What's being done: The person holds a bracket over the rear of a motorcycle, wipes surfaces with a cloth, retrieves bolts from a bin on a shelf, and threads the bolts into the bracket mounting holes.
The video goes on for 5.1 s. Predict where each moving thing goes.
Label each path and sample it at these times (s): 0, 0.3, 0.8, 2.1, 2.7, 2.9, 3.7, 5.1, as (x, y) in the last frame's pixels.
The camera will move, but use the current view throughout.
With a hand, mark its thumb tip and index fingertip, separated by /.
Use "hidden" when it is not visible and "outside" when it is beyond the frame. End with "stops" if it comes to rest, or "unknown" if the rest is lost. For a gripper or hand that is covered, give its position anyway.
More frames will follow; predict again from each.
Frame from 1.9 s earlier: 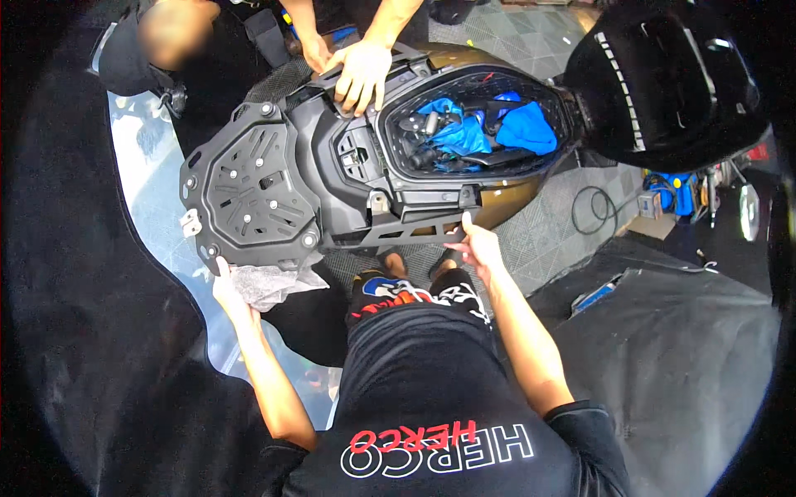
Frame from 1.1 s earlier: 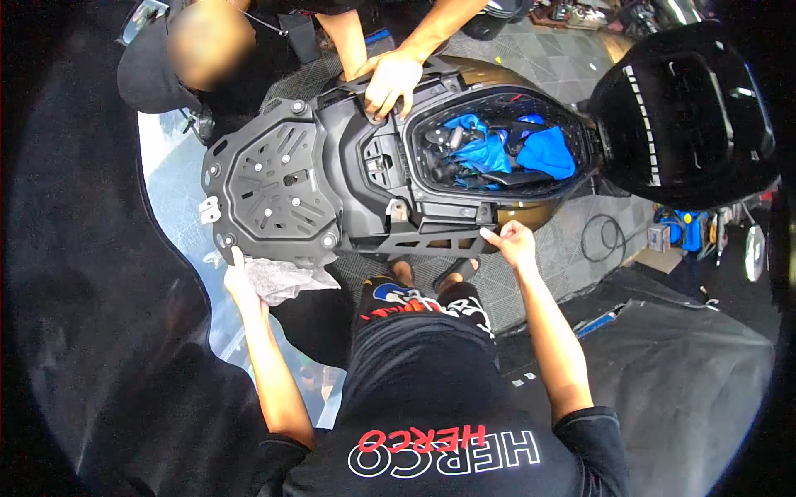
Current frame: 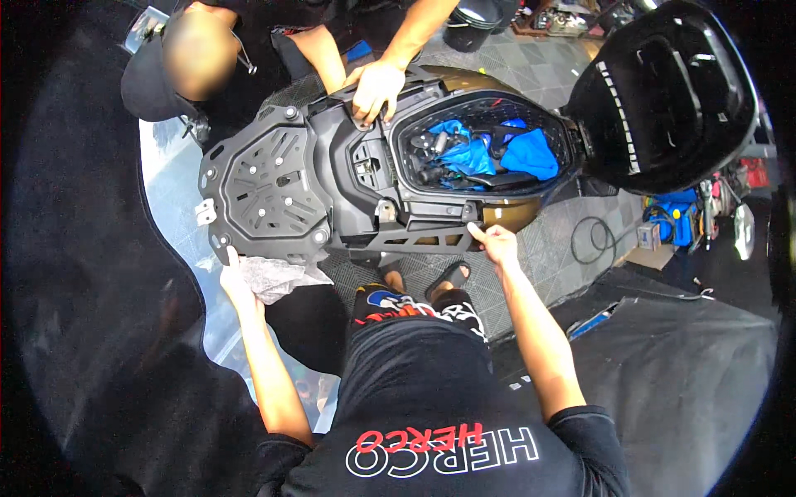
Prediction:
left hand: (229, 248)/(240, 258) (233, 248)/(241, 256) (237, 251)/(243, 255) (247, 255)/(254, 253) (245, 249)/(257, 253) (244, 245)/(253, 250) (244, 241)/(254, 252) (251, 246)/(256, 264)
right hand: (470, 227)/(485, 240) (470, 226)/(484, 241) (470, 226)/(485, 241) (465, 225)/(475, 242) (459, 232)/(463, 244) (457, 226)/(460, 239) (462, 223)/(468, 232) (444, 225)/(460, 226)

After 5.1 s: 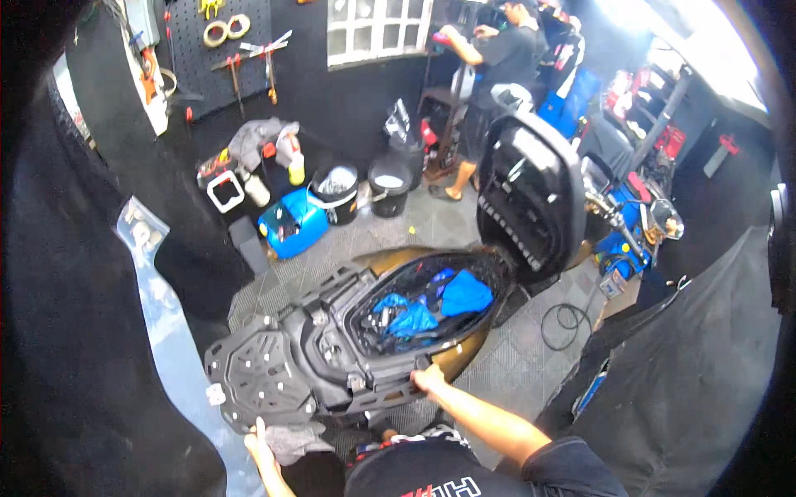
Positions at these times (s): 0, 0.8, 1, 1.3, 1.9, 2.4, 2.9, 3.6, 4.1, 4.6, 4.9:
grey cloth: (295, 441) (294, 440) (293, 441) (294, 440) (304, 460) (352, 303) (432, 288) (443, 290) stops
black luggage rack bracket: (290, 367) (284, 374) (284, 374) (286, 371) (288, 373) (279, 383) (269, 401) (268, 396) (278, 384) (278, 402) (277, 401)
black curved grab rail: hidden hidden hidden hidden hidden hidden hidden hidden (400, 298) (359, 248) (333, 262)
blue spray can: (443, 277) (443, 277) (443, 277) (443, 277) (443, 277) (443, 277) (443, 277) (427, 286) (429, 278) stops
left hand: (256, 419)/(263, 433) (258, 419)/(264, 427) (259, 422)/(264, 427) (260, 422)/(266, 428) (284, 442)/(294, 448) (418, 331)/(409, 328) (442, 284)/(438, 284) (457, 293)/(445, 288) (445, 282)/(434, 265) (365, 262)/(348, 256) (335, 274)/(326, 264)
right hand: (410, 374)/(425, 371) (416, 384)/(431, 371) (411, 381)/(431, 369) (405, 380)/(428, 373) (408, 382)/(421, 376) (402, 390)/(420, 373) (410, 402)/(429, 389) (403, 399)/(424, 381) (400, 396)/(425, 378) stops

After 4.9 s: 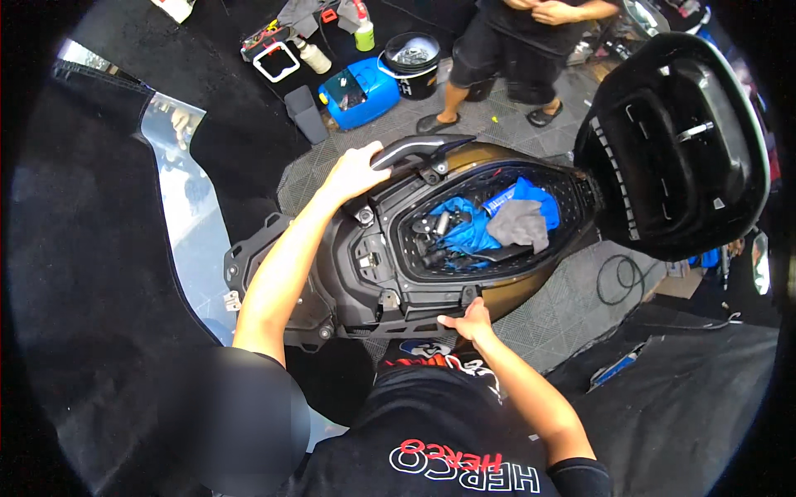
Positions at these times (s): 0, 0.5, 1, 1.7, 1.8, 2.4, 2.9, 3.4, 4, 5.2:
black luggage rack bracket: (301, 304) (305, 295) (307, 297) (305, 299) (278, 274) (305, 283) (303, 290) (291, 280) (302, 279) (300, 283)
black curved grab rail: (392, 152) (386, 161) (385, 165) (373, 171) stops
black curved grab rail: hidden hidden hidden hidden hidden hidden (495, 244) (498, 235) (427, 319) (422, 321)
left hand: (389, 171)/(380, 156) (383, 177)/(381, 152) (395, 184)/(383, 154) (418, 181)/(413, 173) (459, 209)/(454, 204) (534, 242)/(537, 230) (532, 256)/(522, 240) (502, 254)/(495, 245) (424, 335)/(442, 303) (418, 337)/(437, 309)
right hand: (439, 319)/(469, 310) (438, 319)/(468, 311) (437, 320)/(468, 311) (436, 321)/(468, 309) (435, 322)/(467, 309) (441, 324)/(472, 317) (443, 318)/(465, 304) (439, 319)/(467, 310) (444, 317)/(458, 315) (444, 330)/(450, 320)

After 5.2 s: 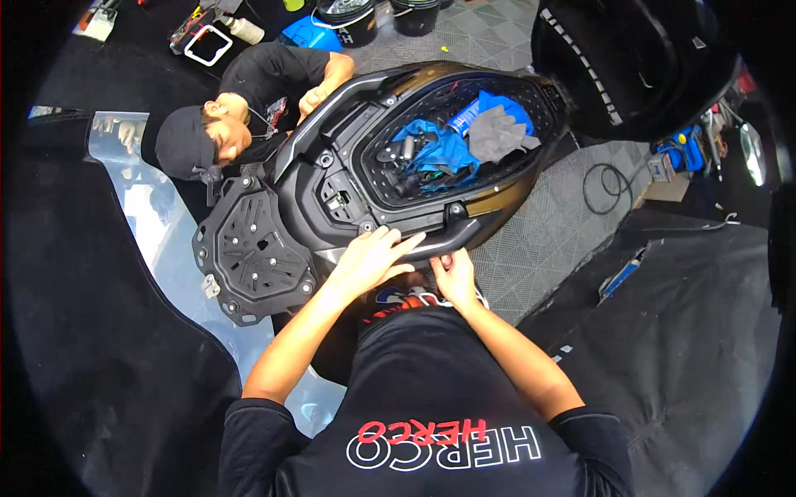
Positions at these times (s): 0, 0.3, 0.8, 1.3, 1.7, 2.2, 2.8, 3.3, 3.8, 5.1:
black luggage rack bracket: (277, 248) (279, 246) (280, 246) (280, 247) (280, 246) (282, 245) (283, 236) (285, 238) (252, 239) hidden
left hand: (410, 270)/(423, 234) (413, 268)/(419, 232) (416, 269)/(424, 236) (417, 270)/(422, 237) (421, 279)/(421, 257) (257, 313)/(266, 305) (223, 311)/(233, 299) (227, 315)/(240, 295) (406, 313)/(405, 316) (634, 180)/(632, 184)
right hand: (438, 260)/(441, 248) (434, 256)/(441, 253) (442, 259)/(442, 251) (439, 259)/(444, 264) (440, 256)/(438, 257) (442, 258)/(441, 261) (440, 257)/(439, 260) (463, 286)/(463, 293) (553, 292)/(549, 294) (661, 221)/(660, 225)

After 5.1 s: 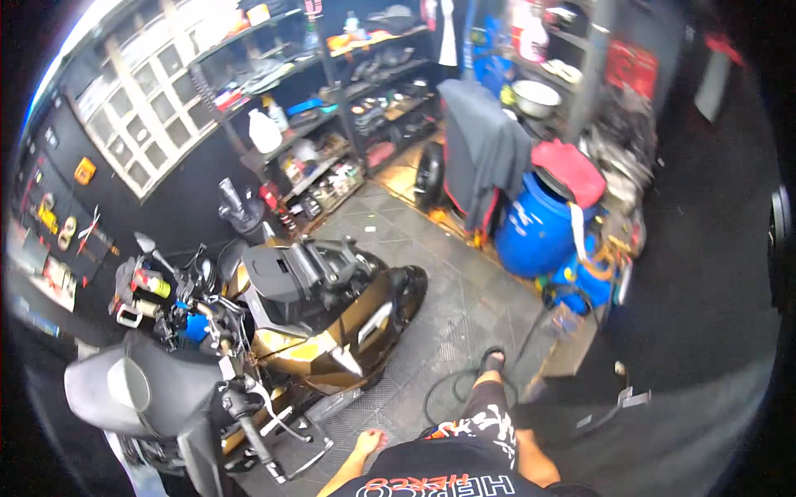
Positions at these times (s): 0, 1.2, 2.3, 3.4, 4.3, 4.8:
left hand: (401, 427)/(407, 429) (411, 194)/(409, 200) (242, 102)/(241, 102) (259, 94)/(259, 97) (264, 103)/(263, 104) (266, 101)/(265, 102)
right hand: (535, 433)/(538, 436) (416, 55)/(418, 56) (270, 89)/(271, 86) (245, 101)/(246, 99) stops

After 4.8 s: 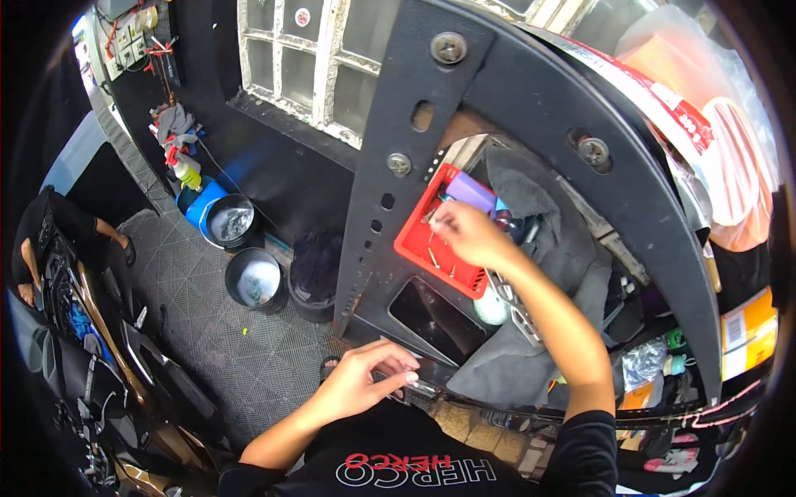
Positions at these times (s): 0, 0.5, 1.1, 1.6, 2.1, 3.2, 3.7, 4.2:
bunch of silver bolts: (435, 225) (442, 208) (429, 249) (514, 276) (415, 455) hidden hidden hidden
left hand: (414, 376)/(414, 365) (406, 376)/(415, 366) (399, 372)/(407, 365) (390, 391)/(399, 399) (354, 479)/(361, 476) unknown
right hand: (435, 229)/(437, 226) (437, 207)/(441, 205) (426, 255)/(446, 256) (507, 264)/(518, 290) (402, 439)/(394, 451) unknown

